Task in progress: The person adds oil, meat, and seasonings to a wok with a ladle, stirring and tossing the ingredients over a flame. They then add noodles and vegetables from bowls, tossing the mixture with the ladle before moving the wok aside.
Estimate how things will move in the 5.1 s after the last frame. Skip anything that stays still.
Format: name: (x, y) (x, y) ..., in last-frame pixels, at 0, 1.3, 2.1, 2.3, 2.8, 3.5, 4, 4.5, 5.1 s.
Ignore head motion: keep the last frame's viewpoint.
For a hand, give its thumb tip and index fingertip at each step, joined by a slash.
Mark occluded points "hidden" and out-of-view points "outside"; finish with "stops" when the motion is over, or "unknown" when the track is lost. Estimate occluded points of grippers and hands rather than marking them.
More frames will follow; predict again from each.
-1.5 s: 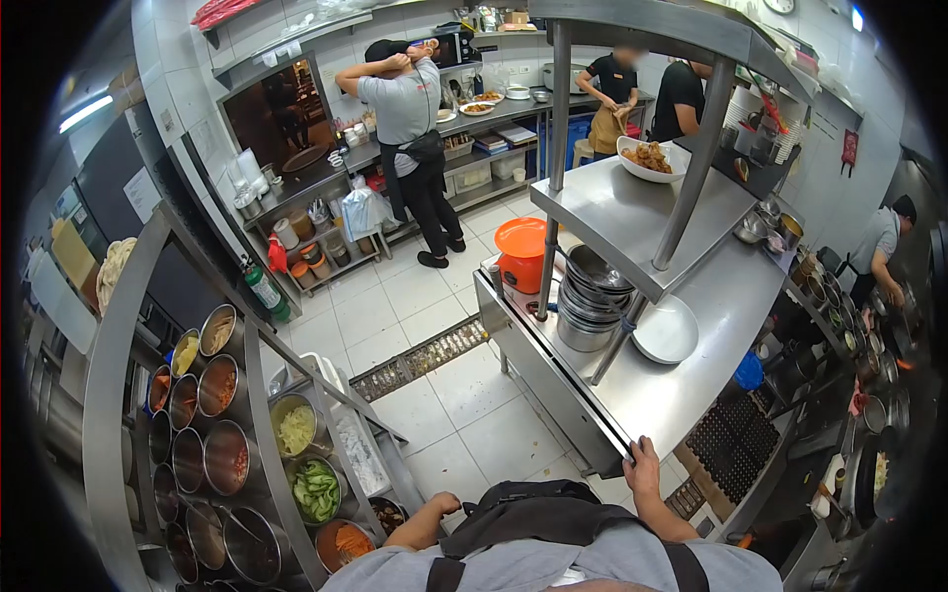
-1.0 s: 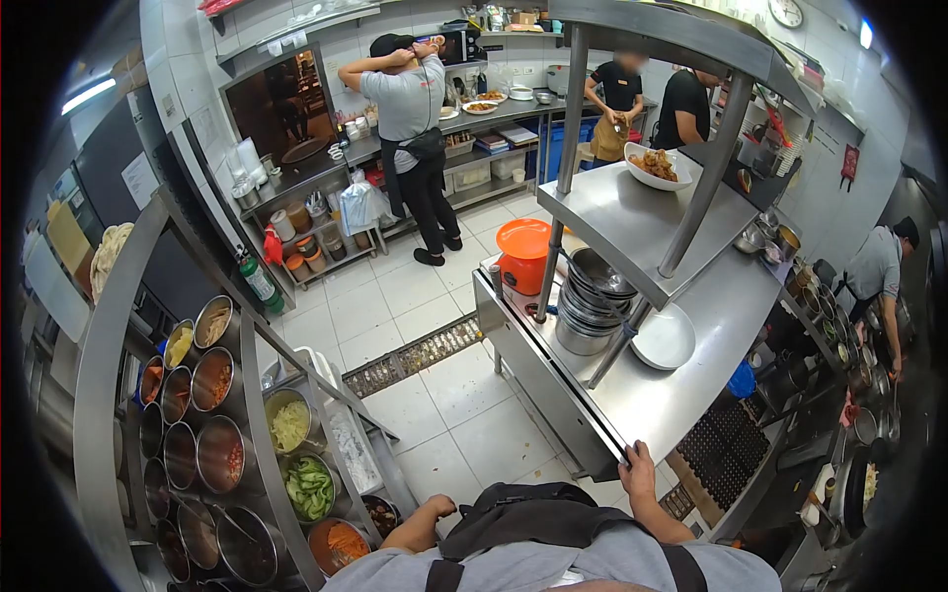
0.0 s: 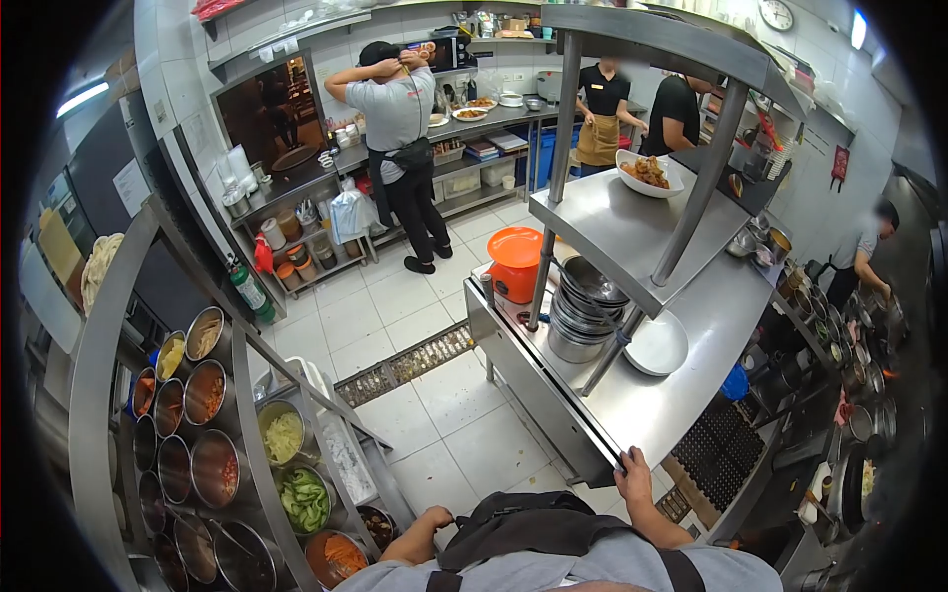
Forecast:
left hand: (453, 520)/(452, 522) (456, 517)/(453, 519) (449, 514)/(452, 514) (452, 518)/(452, 516) (458, 519)/(458, 519) (449, 513)/(448, 514) (460, 506)/(458, 508) (478, 496)/(475, 498) (627, 453)/(621, 456)
right hand: (618, 473)/(624, 454) (620, 473)/(625, 455) (618, 475)/(625, 456) (619, 474)/(626, 455) (622, 474)/(628, 456) (619, 475)/(627, 456) (618, 478)/(624, 458) (654, 563)/(654, 566) (712, 534)/(710, 532)

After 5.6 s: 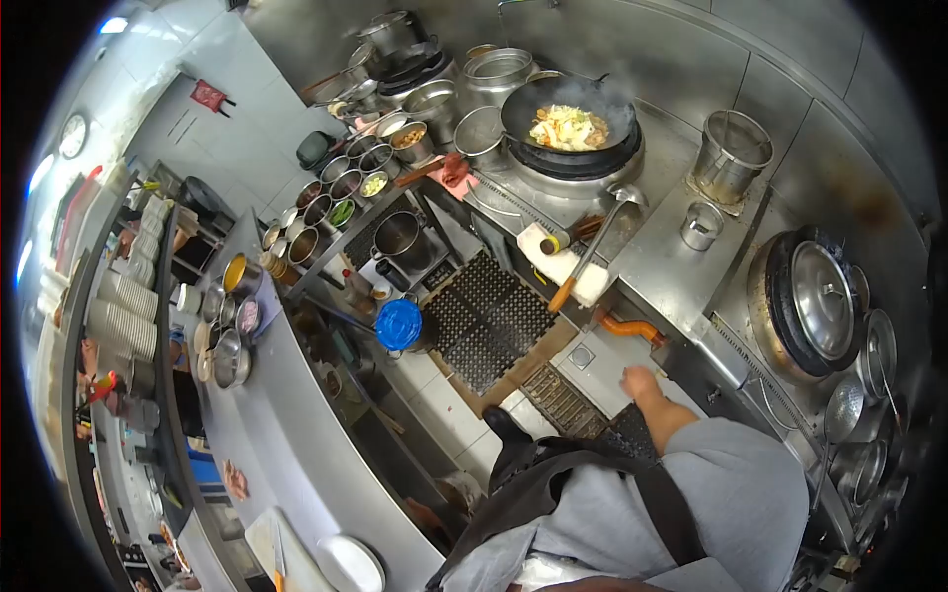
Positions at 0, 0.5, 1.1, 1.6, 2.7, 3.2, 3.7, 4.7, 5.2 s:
long steel ladle with wooden grip: (597, 241) (597, 241) (610, 222) (591, 141) (555, 107) (566, 124) (550, 134) (541, 137) (553, 139)
red cloth: (455, 167) (455, 167) (455, 167) (458, 172) (495, 139) (510, 138) stops
left hand: (439, 493)/(443, 496) (387, 356)/(385, 355) (426, 217)/(425, 213) (457, 175)/(453, 166) (496, 125)/(502, 138) (517, 137)/(520, 137) (504, 137)/(511, 136) stops
right hand: (622, 383)/(625, 380) (588, 319)/(596, 315) (580, 282)/(596, 274) (530, 200)/(540, 202) (545, 133)/(555, 129) (580, 173)/(580, 149) (560, 182)/(565, 162) (549, 182)/(557, 164) (561, 191)/(569, 169)

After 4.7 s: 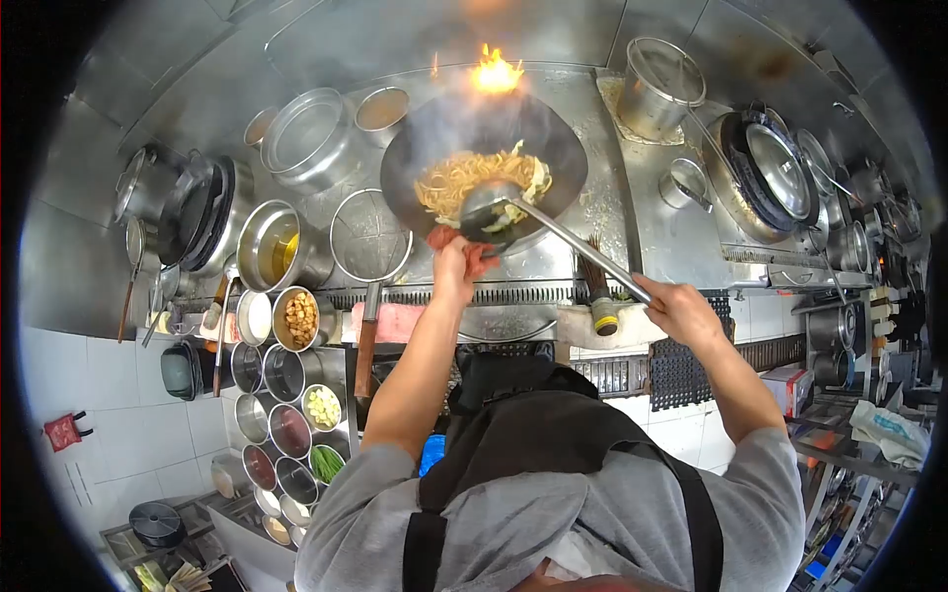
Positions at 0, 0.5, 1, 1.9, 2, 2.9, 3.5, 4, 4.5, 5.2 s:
long steel ladle with wooden grip: (566, 237) (585, 231) (552, 189) (556, 209) (571, 206) (566, 243) (565, 236) (564, 235) (575, 223) (544, 153)
noodles with vegetables: (478, 185) (479, 181) (477, 161) (478, 164) (476, 167) (477, 183) (480, 176) (476, 181) (477, 169) (475, 158)
right hand: (652, 309)/(639, 276) (676, 313)/(664, 278) (584, 257)/(586, 222) (652, 278)/(631, 245) (667, 298)/(651, 264) (667, 325)/(654, 288) (655, 311)/(640, 276) (660, 312)/(646, 280) (668, 302)/(656, 271) (588, 231)/(583, 194)

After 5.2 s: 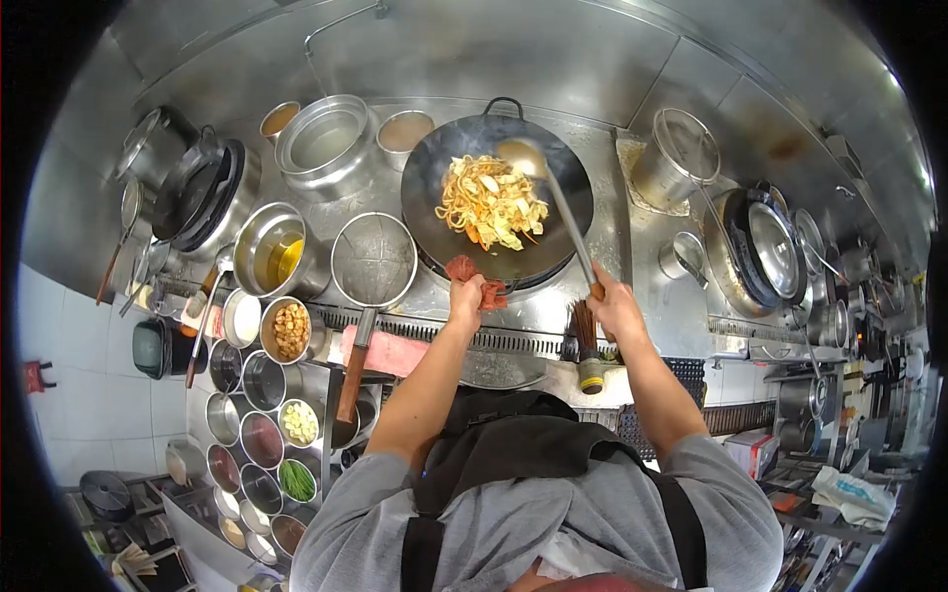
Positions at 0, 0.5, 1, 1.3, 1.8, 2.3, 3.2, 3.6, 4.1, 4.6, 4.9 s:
black wok: (498, 197) (497, 198) (504, 228) (506, 229) (501, 220) (500, 221) (501, 238) (501, 240) (501, 204) stops
long steel ladle with wooden grip: (566, 216) (532, 242) (587, 307) (561, 267) (562, 277) (564, 286) (569, 298) (565, 276) (599, 257) (582, 232) (538, 196)
red cloth: (477, 283) (476, 283) (477, 325) (474, 331) (473, 297) (473, 293) (465, 339) (469, 349) (474, 284) stops
noodles with vegetables: (490, 201) (500, 206) (506, 232) (510, 190) (499, 216) (495, 224) (506, 214) (513, 185) (501, 209) (496, 205) (494, 206)
left hand: (483, 278)/(491, 273) (483, 279)/(490, 275) (480, 309)/(484, 298) (477, 333)/(481, 321) (479, 297)/(486, 295) (479, 291)/(485, 288) (472, 337)/(474, 325) (475, 337)/(480, 327) (478, 277)/(483, 275) stops
right hand: (594, 298)/(595, 261) (618, 303)/(599, 271) (678, 395)/(669, 361) (624, 360)/(619, 330) (631, 365)/(623, 337) (640, 369)/(631, 338) (651, 388)/(645, 356) (632, 364)/(626, 336) (643, 360)/(645, 329) (601, 311)/(608, 283) (568, 273)/(572, 244)

